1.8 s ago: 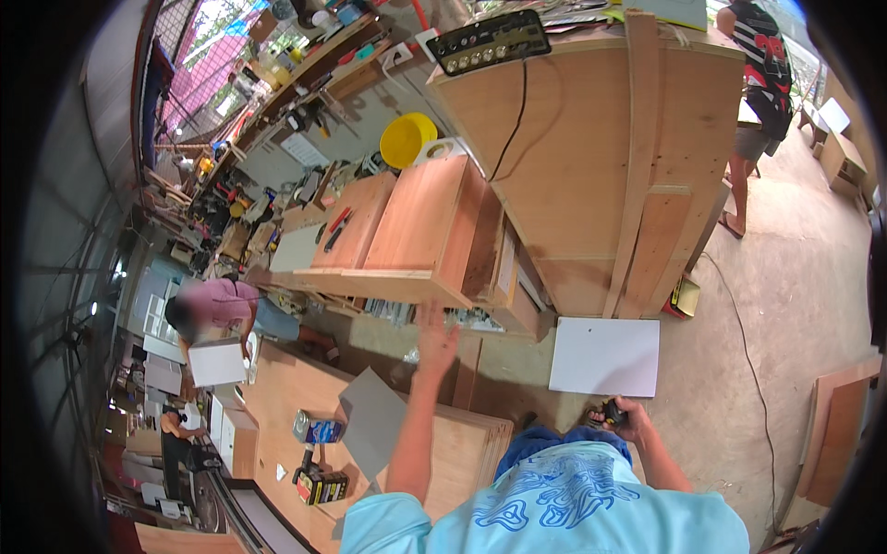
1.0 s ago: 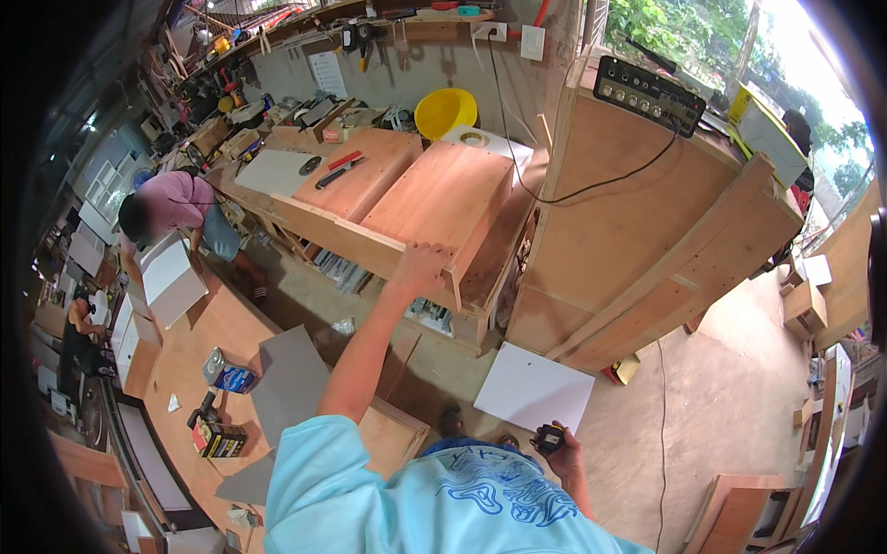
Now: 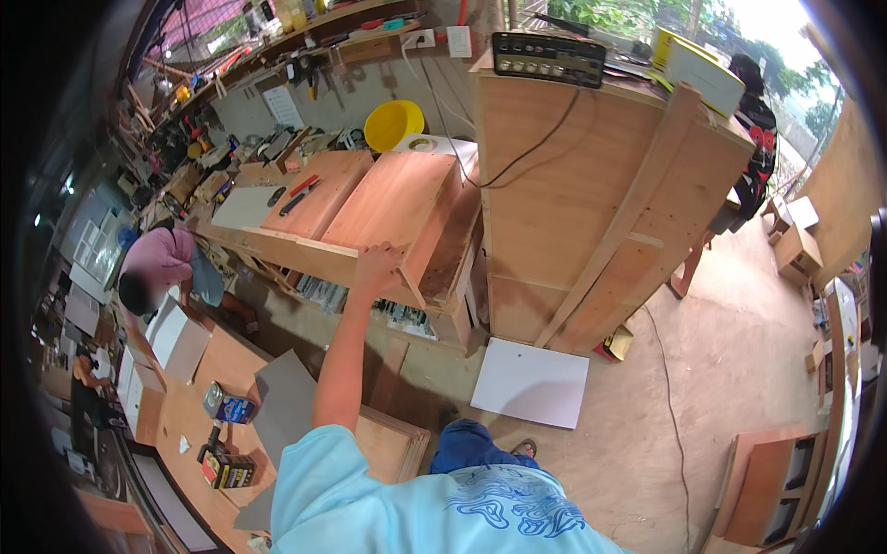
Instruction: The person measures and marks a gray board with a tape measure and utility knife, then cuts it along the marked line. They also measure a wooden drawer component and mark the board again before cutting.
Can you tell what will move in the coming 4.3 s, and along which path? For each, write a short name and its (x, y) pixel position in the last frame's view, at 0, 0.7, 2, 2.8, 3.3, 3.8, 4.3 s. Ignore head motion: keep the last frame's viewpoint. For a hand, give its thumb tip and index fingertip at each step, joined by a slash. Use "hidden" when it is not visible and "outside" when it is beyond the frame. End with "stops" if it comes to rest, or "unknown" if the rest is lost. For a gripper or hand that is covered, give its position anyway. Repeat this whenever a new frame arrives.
black and yellow tape measure: (559, 475) (577, 499) hidden hidden hidden hidden hidden
right hand: (562, 513)/(564, 511) (579, 485)/(575, 490) (573, 507)/(566, 513) (575, 500)/(567, 507) (571, 498)/(567, 504) (570, 486)/(567, 494) (574, 471)/(571, 479)

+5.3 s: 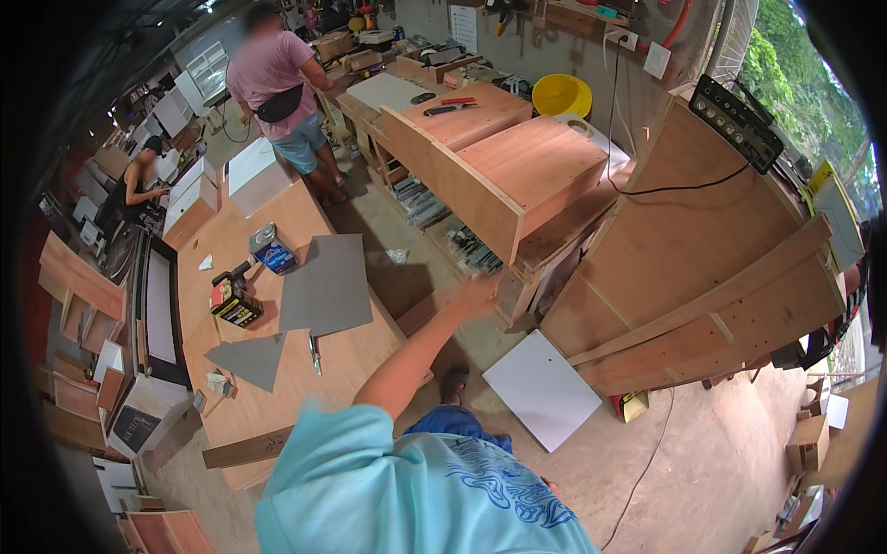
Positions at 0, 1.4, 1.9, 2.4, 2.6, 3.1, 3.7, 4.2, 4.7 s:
black and yellow tape measure: hidden (515, 294) (517, 272) (499, 307) (494, 300) (475, 313) (483, 348) (545, 334) (540, 289)
plywood drawer: (527, 169) (529, 183) (529, 180) (516, 204) (510, 197) (510, 204) (508, 183) (535, 150) (524, 131)
left hand: (493, 304)/(498, 276) (447, 149)/(418, 134) (449, 166)/(425, 162) (466, 153)/(468, 145) (515, 133)/(508, 138) (528, 130)/(535, 140) (516, 72)/(530, 85) (490, 24)/(502, 32) (466, 41)/(488, 41)
right hand: (545, 478)/(541, 484) (548, 271)/(502, 274) (530, 251)/(509, 252) (521, 280)/(491, 281) (522, 274)/(491, 274) (502, 289)/(486, 291) (495, 314)/(482, 316) (544, 297)/(536, 300) (539, 258)/(534, 270)

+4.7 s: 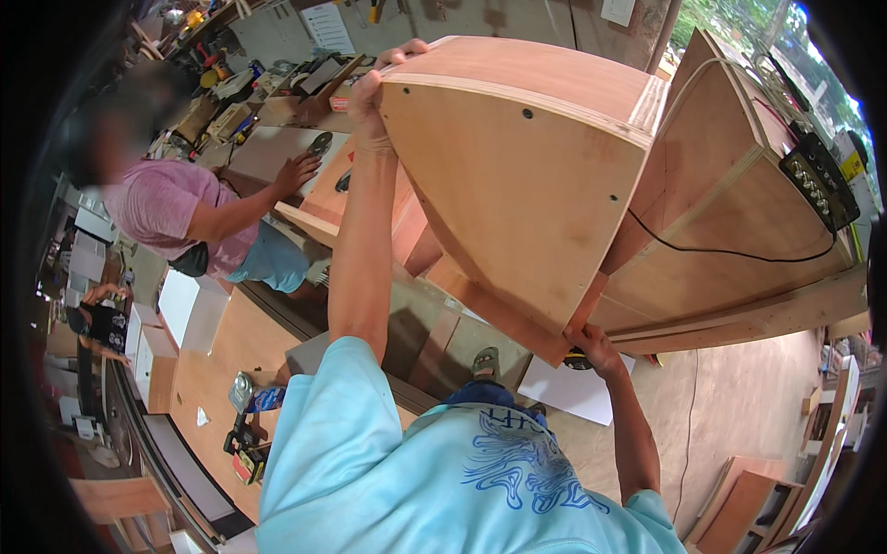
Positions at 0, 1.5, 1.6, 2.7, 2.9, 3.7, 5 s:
black and yellow tape measure: (578, 359) (638, 265) (535, 170) (613, 275) (678, 204) (748, 319) (649, 252)
plywood drawer: (513, 194) (518, 164) stops
left hand: (364, 76)/(403, 60) (580, 275)/(577, 193) (531, 203)/(513, 135) (579, 263)/(575, 246) (395, 92)/(397, 91) (384, 94)/(390, 107) (377, 98)/(384, 106)
right hand: (567, 329)/(560, 332) (553, 354)/(593, 196) (547, 327)/(574, 186) (560, 304)/(577, 175) (684, 231)/(686, 215) (750, 329)/(749, 327) (672, 252)/(674, 270)

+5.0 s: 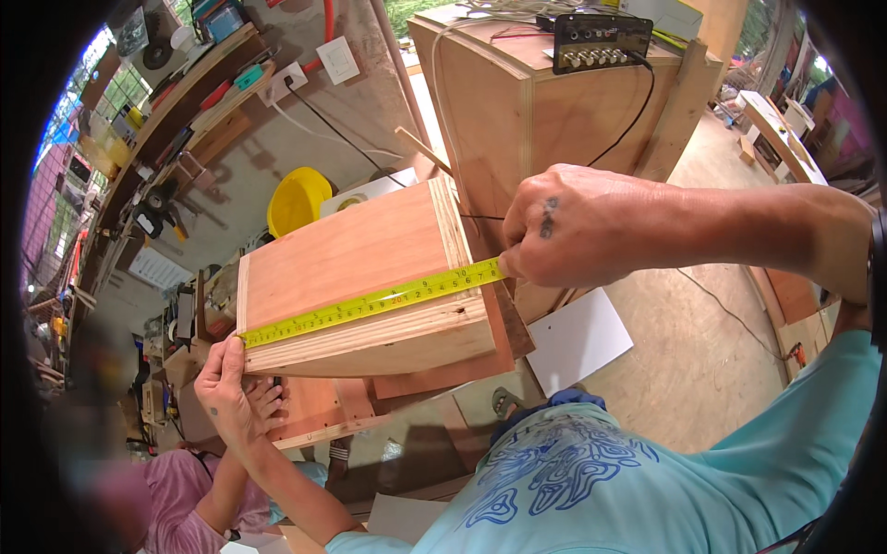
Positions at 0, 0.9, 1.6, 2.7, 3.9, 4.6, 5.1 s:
black and yellow tape measure: (513, 265) (518, 255) (503, 265) (364, 69) (430, 104) (422, 108) (423, 110)
left hand: (231, 338)/(243, 337) (228, 343)/(240, 334) (222, 346)/(233, 335) (391, 381)/(374, 375) (413, 353)/(392, 327) (417, 354)/(397, 335) (411, 355)/(395, 338)
right hand: (527, 255)/(544, 257) (529, 250)/(538, 249) (522, 257)/(553, 259) (400, 57)/(405, 55) (469, 103)/(474, 96) (482, 117)/(484, 104) (466, 108)/(475, 102)

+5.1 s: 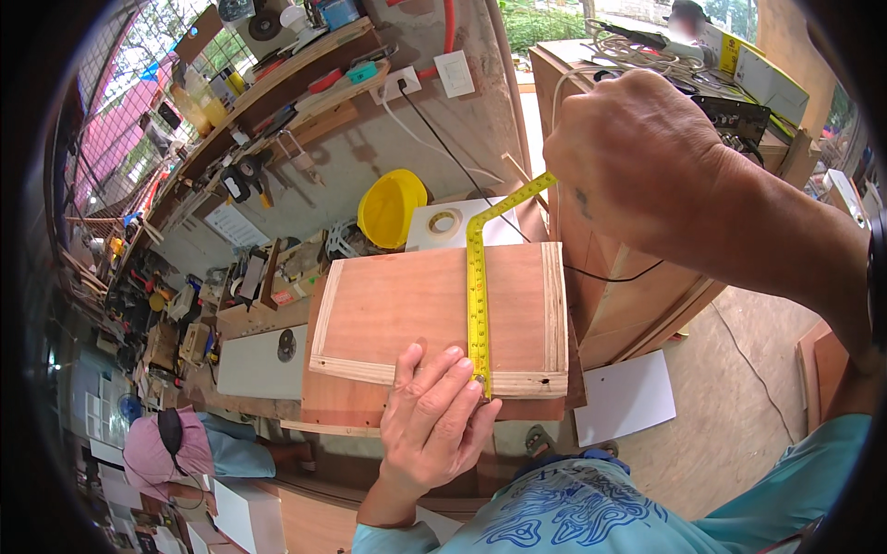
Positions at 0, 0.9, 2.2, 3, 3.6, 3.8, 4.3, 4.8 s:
black and yellow tape measure: (559, 175) (561, 178) (565, 178) (574, 171) (570, 175) (567, 178) (568, 179) (613, 234)
left hand: (487, 397)/(480, 383) (487, 400)/(477, 386) (481, 401)/(486, 387) (485, 398)/(490, 384) (487, 399)/(490, 387) (486, 398)/(489, 385) (479, 398)/(483, 385) (284, 350)/(282, 333)
right hand: (600, 183)/(608, 179) (581, 168)/(580, 159) (602, 181)/(606, 174) (606, 177)/(608, 173) (600, 181)/(609, 173) (597, 183)/(604, 176) (593, 182)/(601, 175) (622, 226)/(641, 213)

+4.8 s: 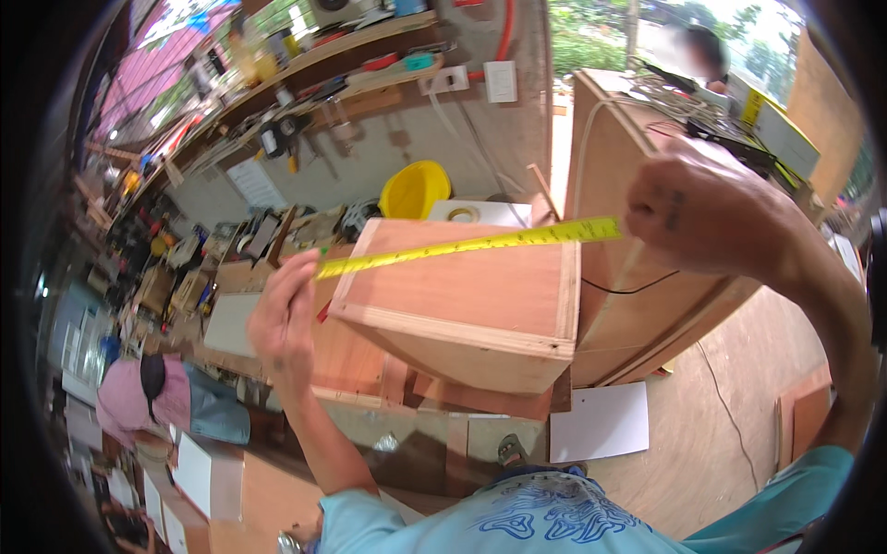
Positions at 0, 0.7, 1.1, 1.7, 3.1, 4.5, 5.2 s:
black and yellow tape measure: (631, 224) (612, 332) (600, 332) (593, 322) (598, 538) outside outside
left hand: (310, 288)/(314, 269) (329, 295)/(336, 275) (325, 300)/(332, 278) (307, 304)/(307, 288) outside outside outside
right hand: (637, 223)/(653, 216) (629, 341)/(636, 346) (634, 333)/(628, 325) (614, 323)/(620, 330) (587, 549)/(589, 547) outside outside

